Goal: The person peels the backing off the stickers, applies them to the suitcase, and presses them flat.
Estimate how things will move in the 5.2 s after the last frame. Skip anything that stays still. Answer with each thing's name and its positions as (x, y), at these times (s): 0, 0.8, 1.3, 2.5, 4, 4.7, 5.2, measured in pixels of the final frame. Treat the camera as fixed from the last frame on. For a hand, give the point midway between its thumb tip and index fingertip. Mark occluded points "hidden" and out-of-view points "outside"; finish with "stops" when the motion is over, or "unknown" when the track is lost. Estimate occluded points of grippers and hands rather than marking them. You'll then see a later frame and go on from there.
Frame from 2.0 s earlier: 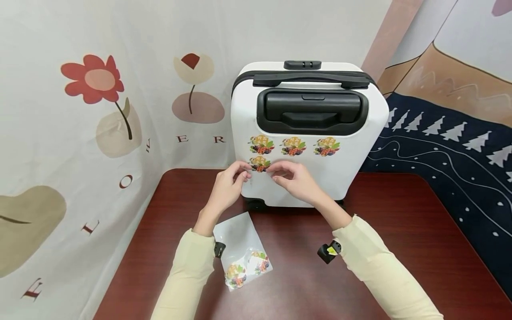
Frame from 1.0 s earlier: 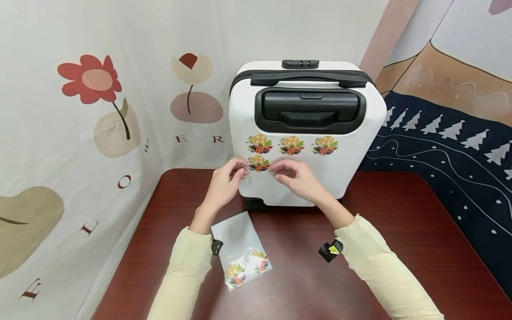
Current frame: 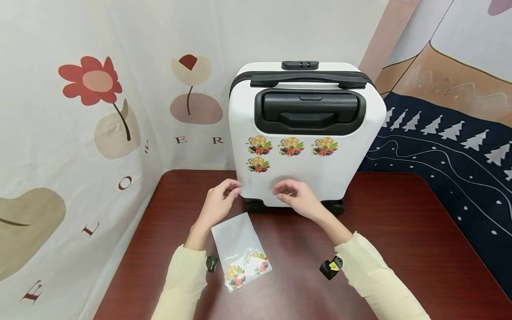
white sticker backing sheet: (242, 250) (242, 250) (242, 250) (241, 250) (240, 250) (241, 247) (242, 237)
colorful fruit sticker: (235, 276) (235, 276) (235, 276) (235, 276) (230, 277) (229, 274) (230, 265)
left hand: (233, 188) (230, 206) (228, 217) (211, 241) (210, 250) (211, 245) (212, 240)
right hand: (269, 193) (266, 213) (264, 225) (255, 243) (254, 242) (253, 243) (257, 238)

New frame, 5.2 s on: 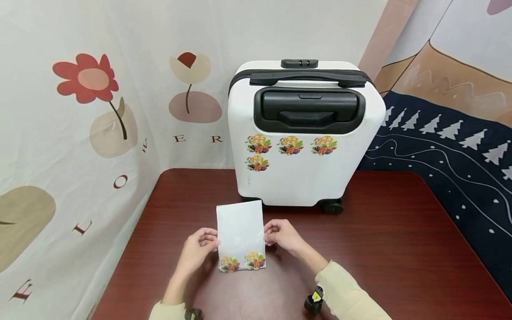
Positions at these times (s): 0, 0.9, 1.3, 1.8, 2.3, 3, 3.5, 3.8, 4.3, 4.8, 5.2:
white sticker backing sheet: (241, 236) (249, 223) (253, 223) (256, 224) (258, 225) (256, 229) (247, 241) (244, 245) stops
colorful fruit sticker: (229, 264) (235, 250) (239, 251) (242, 252) (242, 254) (242, 260) (251, 253) (256, 244) (259, 240) (263, 236) (266, 232)
left hand: (211, 239) (222, 241) (226, 238) (229, 240) (230, 241) (229, 242) (220, 250) (216, 251) (228, 238) (245, 236) (248, 232)
right hand: (256, 237) (267, 225) (254, 234) (242, 248) (241, 254) (242, 258) (249, 249) (256, 242) (261, 238) (263, 234) (267, 229)

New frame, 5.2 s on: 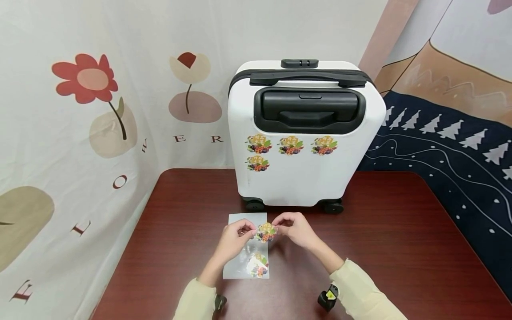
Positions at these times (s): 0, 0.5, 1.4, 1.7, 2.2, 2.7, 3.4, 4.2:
colorful fruit sticker: (266, 232) (268, 226) (276, 205) (281, 192) (285, 178) (287, 171) (287, 168) (287, 166)
left hand: (248, 232) (249, 227) (259, 204) (264, 191) (267, 179) (269, 171) (270, 168) (270, 167)
right hand: (267, 229) (270, 224) (279, 204) (284, 191) (289, 177) (291, 171) stops

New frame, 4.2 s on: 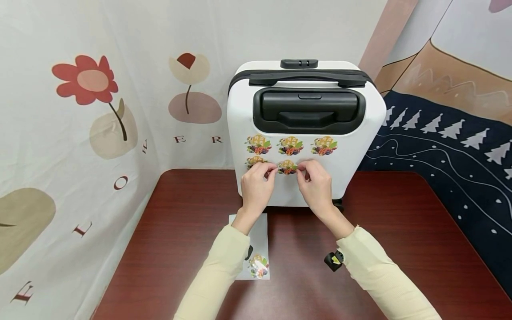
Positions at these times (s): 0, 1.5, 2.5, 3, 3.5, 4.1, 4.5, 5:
right hand: (291, 169) (291, 167) (291, 168) (286, 168) (290, 179) (282, 170) (281, 177) (283, 175)

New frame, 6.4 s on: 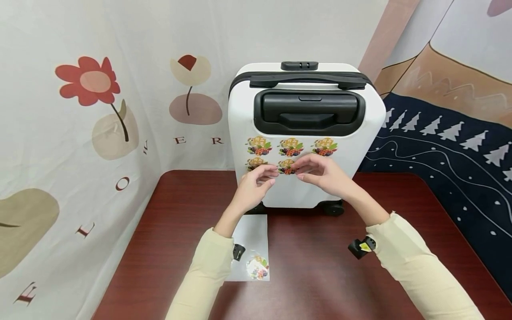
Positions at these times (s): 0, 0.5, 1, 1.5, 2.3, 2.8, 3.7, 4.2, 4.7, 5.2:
left hand: (270, 175) (273, 178) (275, 181) (274, 181) (261, 195) (247, 206) (229, 227) (218, 237) (218, 244) (218, 247)
right hand: (289, 172) (291, 173) (291, 179) (291, 181) (289, 198) (284, 217) (269, 249) (265, 253) stops

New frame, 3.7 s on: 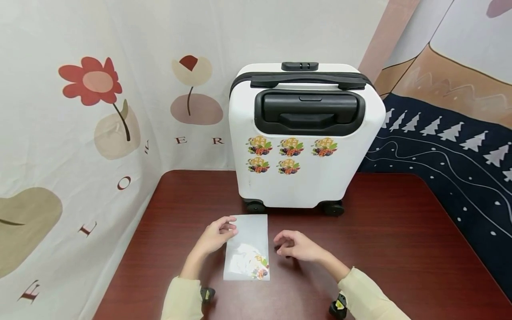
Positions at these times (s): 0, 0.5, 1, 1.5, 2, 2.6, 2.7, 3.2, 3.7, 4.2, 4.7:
left hand: (229, 227) (219, 237) (218, 244) (219, 247) (219, 247) (220, 249) (219, 250) (218, 251) (218, 252) (218, 250) (218, 242)
right hand: (269, 249) (265, 253) (264, 251) (264, 251) (261, 251) (263, 251) (263, 251) (262, 250) (262, 250) (262, 248) (265, 239)

